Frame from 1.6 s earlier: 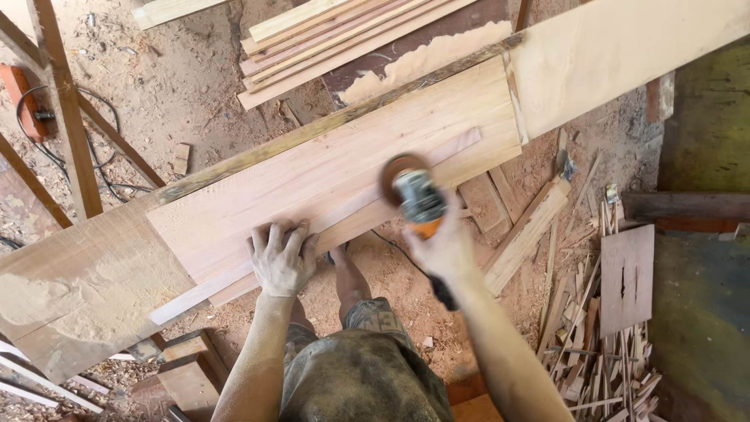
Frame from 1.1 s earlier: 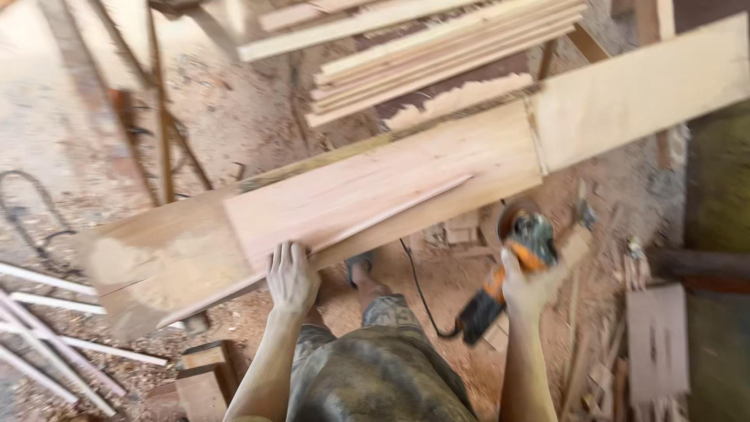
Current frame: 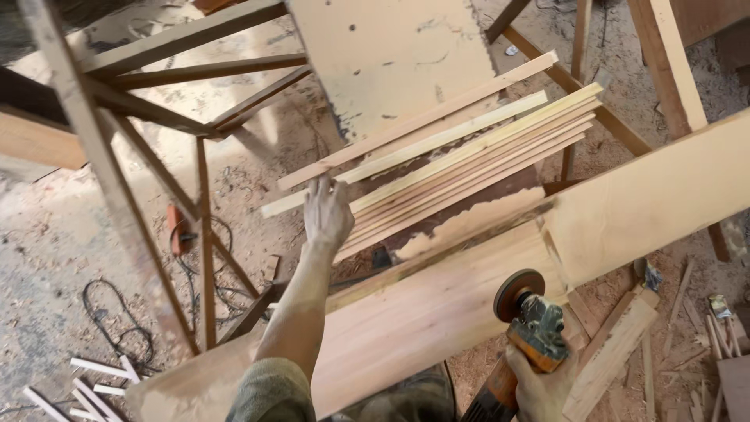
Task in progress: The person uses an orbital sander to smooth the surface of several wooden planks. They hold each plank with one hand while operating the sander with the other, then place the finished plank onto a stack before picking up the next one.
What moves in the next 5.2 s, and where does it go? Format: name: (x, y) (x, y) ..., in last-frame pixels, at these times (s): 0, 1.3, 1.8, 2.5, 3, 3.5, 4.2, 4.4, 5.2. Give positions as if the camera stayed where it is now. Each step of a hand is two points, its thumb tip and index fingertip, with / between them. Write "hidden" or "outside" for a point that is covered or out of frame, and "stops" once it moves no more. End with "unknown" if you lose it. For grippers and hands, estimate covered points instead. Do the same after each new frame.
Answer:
orange and black disc sander: (530, 346) hidden hidden outside (416, 403) (428, 389) (424, 377) (475, 351) (506, 333)
thin pale pink wooden strip: (418, 120) (364, 387) (361, 393) (358, 401) (377, 361) (396, 348) (398, 339) stops
left hand: (345, 184)/(347, 172) (326, 381)/(324, 359) outside (318, 378)/(321, 359) (344, 363)/(339, 348) (364, 361)/(355, 344) (363, 353)/(359, 339) stops
right hand: (514, 343)/(555, 333) (355, 397)/(379, 365) (220, 419)/(248, 374) (397, 392)/(440, 354) (394, 398)/(428, 355) (411, 400)/(442, 360) (417, 386)/(438, 341) (459, 357)/(490, 318) (486, 330)/(527, 298)

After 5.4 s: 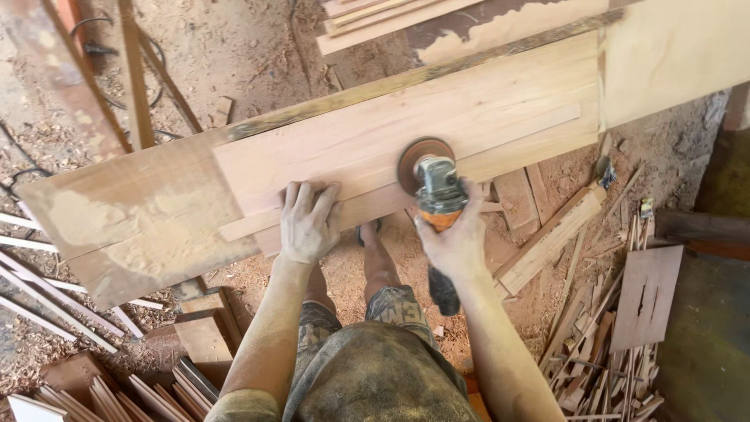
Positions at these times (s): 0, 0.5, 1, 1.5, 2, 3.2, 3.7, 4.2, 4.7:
orange and black disc sander: (439, 209) (443, 209) (631, 169) (438, 234) (485, 207) (511, 185) (620, 220) (559, 281) (523, 277)
thin pale pink wooden strip: (398, 172) (389, 176) (409, 179) (411, 174) (399, 174) (402, 170) (413, 167) (466, 103) (402, 174)
left hand: (345, 191)/(344, 172) (313, 199)/(307, 186) (312, 197)/(310, 193) (337, 195)/(331, 180) (335, 194)/(326, 178) (337, 189)/(328, 175) (394, 186)/(380, 150) (458, 139)/(456, 146) (379, 177)/(383, 176)
right hand: (422, 215)/(467, 174) (421, 216)/(467, 170) (612, 143)/(690, 126) (421, 243)/(463, 204) (460, 209)/(518, 171) (485, 187)/(537, 146) (602, 208)/(689, 199) (547, 273)/(593, 267) (506, 275)/(555, 253)

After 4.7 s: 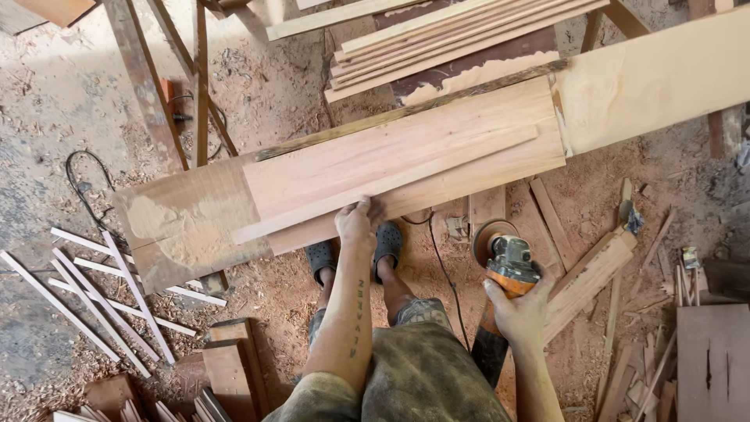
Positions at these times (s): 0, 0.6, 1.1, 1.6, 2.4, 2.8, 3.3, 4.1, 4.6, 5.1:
orange and black disc sander: (507, 285) (435, 228) (433, 220) (539, 188) (528, 184) (551, 236) (411, 210) (516, 160) (465, 171) (557, 181)
thin pale pink wooden strip: (387, 184) (368, 193) (367, 196) (369, 202) (369, 203) (373, 186) (369, 179) stops
left hand: (367, 186)/(371, 186) (343, 195)/(339, 180) (338, 198)/(336, 184) (340, 197)/(338, 185) (342, 196)/(340, 185) (337, 188)/(340, 177) (350, 179)/(346, 166) (349, 175)/(343, 162) (350, 174)/(344, 160) (350, 174)/(337, 161)
right hand: (489, 281)/(537, 263) (414, 231)/(460, 196) (414, 226)/(450, 191) (515, 178)/(574, 157) (502, 178)/(560, 151) (536, 227)/(593, 211) (402, 219)/(436, 177) (489, 150)/(546, 125) (442, 174)/(480, 130) (533, 162)/(603, 140)

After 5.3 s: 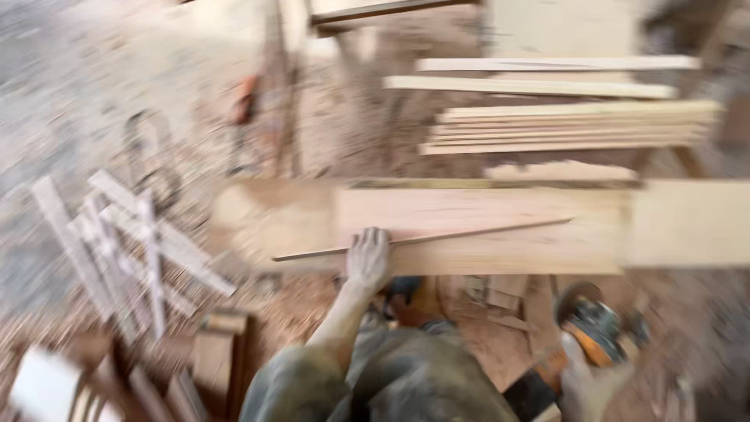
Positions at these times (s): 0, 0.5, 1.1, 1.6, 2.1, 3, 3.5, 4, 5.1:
orange and black disc sander: (580, 343) (520, 302) (580, 278) (594, 303) (561, 323) (440, 282) (558, 278) (609, 268) (639, 274)
thin pale pink wooden strip: (422, 239) (100, 236) (153, 252) stops
thin cream and tan wooden strip: (557, 63) (557, 63) (557, 63) (656, 24) (620, 171) (459, 231) (484, 214) (499, 213) (514, 207)
left hand: (391, 237)/(385, 228) (70, 311)/(49, 320) (442, 117)/(437, 115) (478, 63)/(463, 67) (434, 210)/(437, 192) (413, 234)/(415, 216) stops
right hand: (570, 322)/(621, 313) (512, 291)/(538, 285) (568, 277)/(572, 264) (585, 299)/(578, 291) (551, 320)/(551, 305) (423, 287)/(467, 253) (535, 269)/(589, 252) (585, 251)/(648, 245) (621, 260)/(686, 265)

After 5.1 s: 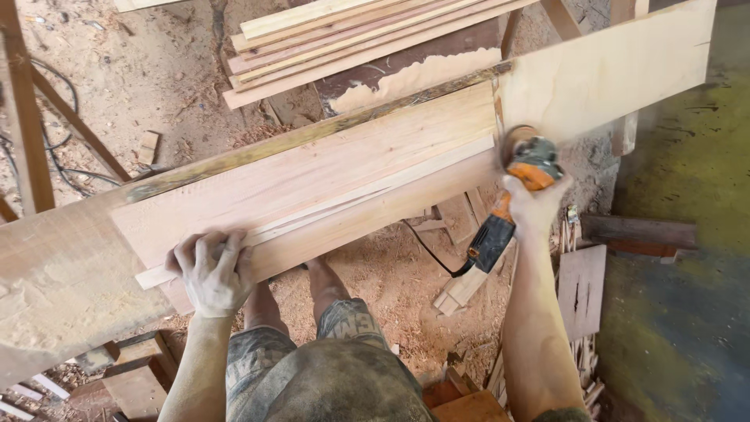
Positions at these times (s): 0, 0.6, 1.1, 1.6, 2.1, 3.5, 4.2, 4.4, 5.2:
orange and black disc sander: (525, 178) (412, 270) (382, 247) (501, 190) (403, 236) (459, 308) (424, 296) (377, 280) (485, 208)
thin cream and tan wooden strip: (328, 206) (336, 228) (321, 225) (332, 215) (345, 211) (335, 239) (315, 245) (304, 248) (303, 229)
left hand: (256, 228)/(250, 211) (276, 244)/(264, 223) (271, 239)/(261, 225) (276, 233)/(265, 221) (271, 237)/(264, 225) (317, 173)/(313, 181) (292, 236)/(279, 227) (286, 243)/(277, 225) (285, 233)/(278, 223)
right hand: (505, 169)/(567, 153) (391, 278)/(437, 241) (366, 256)/(406, 209) (480, 181)/(539, 157) (385, 239)/(429, 197) (448, 305)/(490, 298) (400, 297)/(450, 266) (355, 291)/(404, 244) (462, 194)/(522, 171)

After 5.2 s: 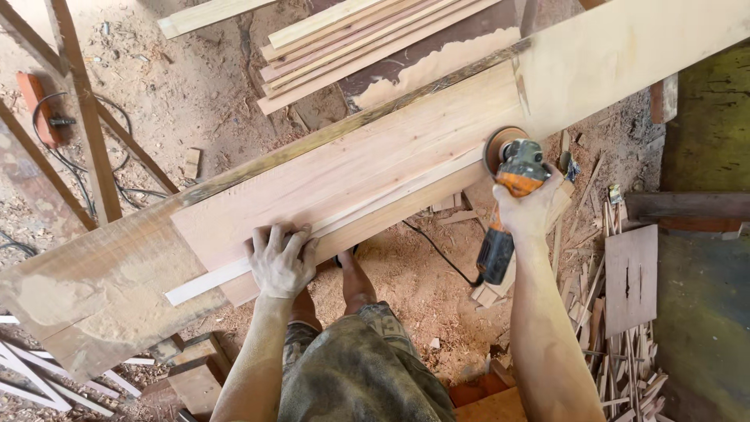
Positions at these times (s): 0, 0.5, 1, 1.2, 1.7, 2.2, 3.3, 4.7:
orange and black disc sander: (516, 188) (386, 243) (538, 182) (528, 221) (400, 248) (487, 193) (555, 190) (503, 200)
left hand: (321, 226)/(314, 217) (322, 228)/(315, 218) (324, 227)/(316, 216) (321, 224)/(309, 221) (319, 234)/(309, 221) (319, 230)/(310, 220) (320, 234)/(304, 224) (260, 24)/outside
right hand: (491, 175)/(553, 145) (383, 253)/(416, 204) (511, 172)/(584, 154) (505, 212)/(575, 196) (389, 263)/(423, 218) (465, 200)/(516, 157) (529, 173)/(616, 163) (485, 201)/(517, 187)

